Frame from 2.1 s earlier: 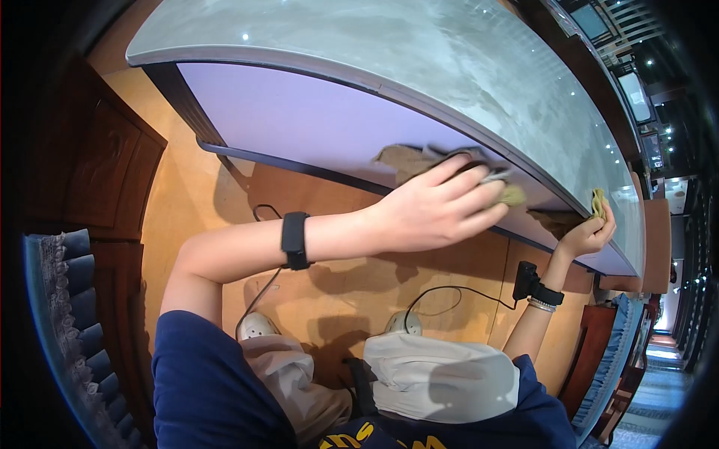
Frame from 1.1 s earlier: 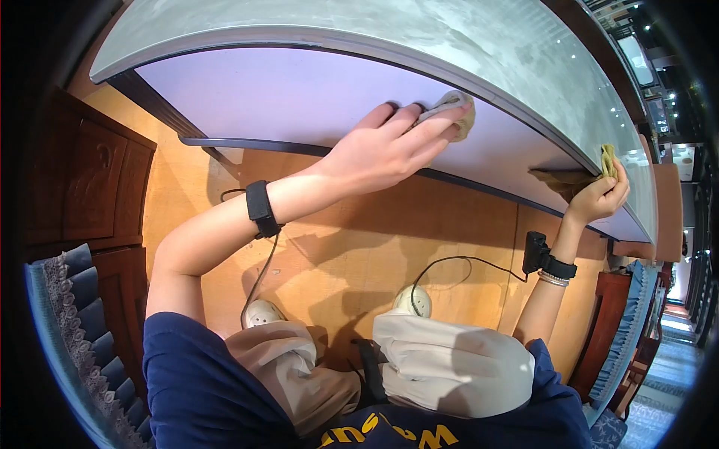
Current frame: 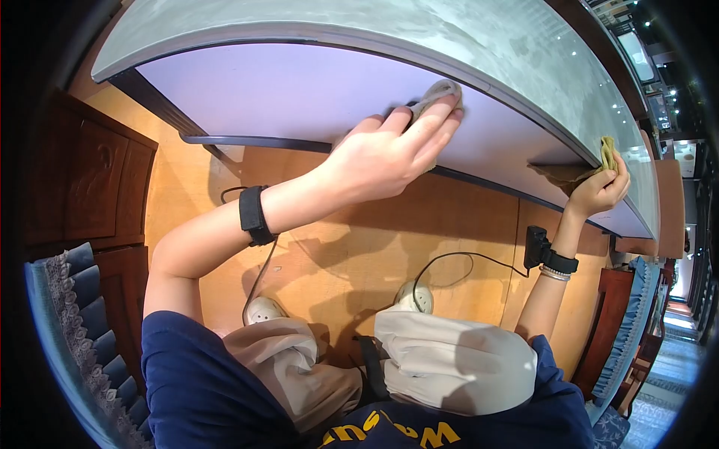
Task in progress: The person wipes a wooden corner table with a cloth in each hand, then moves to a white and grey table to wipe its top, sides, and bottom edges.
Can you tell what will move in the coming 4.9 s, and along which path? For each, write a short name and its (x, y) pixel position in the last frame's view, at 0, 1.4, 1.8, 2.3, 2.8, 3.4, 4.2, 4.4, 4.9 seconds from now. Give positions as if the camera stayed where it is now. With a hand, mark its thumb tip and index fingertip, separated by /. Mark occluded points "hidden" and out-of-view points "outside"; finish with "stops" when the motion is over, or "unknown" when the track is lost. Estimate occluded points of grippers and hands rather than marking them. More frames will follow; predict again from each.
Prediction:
grey-beige cloth: (431, 103) (421, 111) (420, 103) (423, 100) (423, 103) (433, 103) (419, 116) (424, 96) (422, 97)
left hand: (404, 140)/(449, 110) (400, 138)/(451, 113) (404, 136)/(456, 109) (396, 129)/(444, 107) (405, 131)/(444, 109) (408, 131)/(443, 111) (405, 143)/(436, 123) (406, 126)/(437, 106) (406, 124)/(434, 105)

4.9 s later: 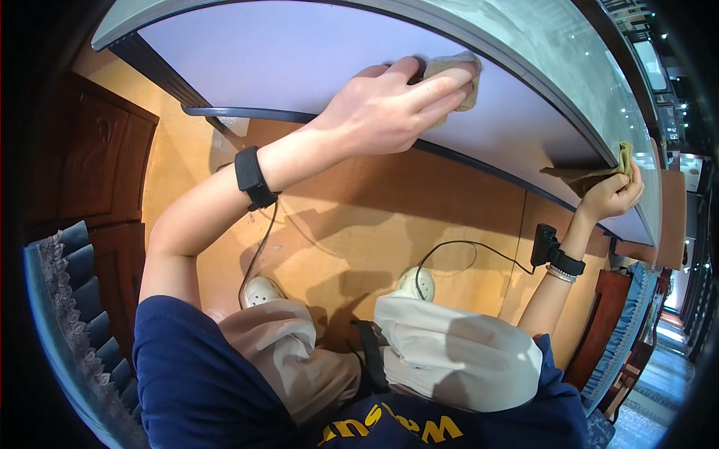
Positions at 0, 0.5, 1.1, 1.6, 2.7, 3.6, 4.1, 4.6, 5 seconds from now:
grey-beige cloth: (447, 76) (461, 80) (443, 87) (446, 112) (500, 112) (421, 139) (436, 141) (437, 141) (441, 137)
left hand: (428, 103)/(459, 86) (442, 116)/(482, 92) (428, 128)/(480, 93) (432, 143)/(483, 114) (471, 139)/(516, 114) (397, 156)/(429, 146) (410, 165)/(448, 149) (412, 165)/(448, 149) (415, 159)/(448, 142)

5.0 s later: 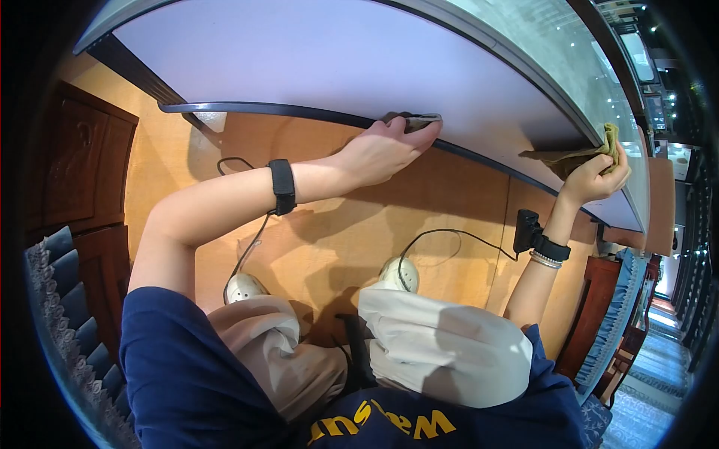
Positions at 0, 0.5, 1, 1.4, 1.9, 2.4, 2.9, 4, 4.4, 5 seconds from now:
grey-beige cloth: (416, 122) (395, 116) (395, 118) (397, 115) (397, 116) (390, 119) (388, 106) (402, 73) (407, 67) (380, 83)
olive-green cloth: (575, 159) (574, 157) (575, 158) (575, 158) (574, 158) (574, 158) (574, 158) (572, 158) (557, 156) (479, 127)
left hand: (389, 146)/(423, 128) (375, 141)/(401, 124) (374, 140)/(403, 126) (376, 139)/(404, 123) (376, 136)/(408, 120) (368, 142)/(400, 126) (374, 129)/(412, 110) (372, 86)/(419, 63) (390, 72)/(430, 60) (370, 98)/(394, 76)

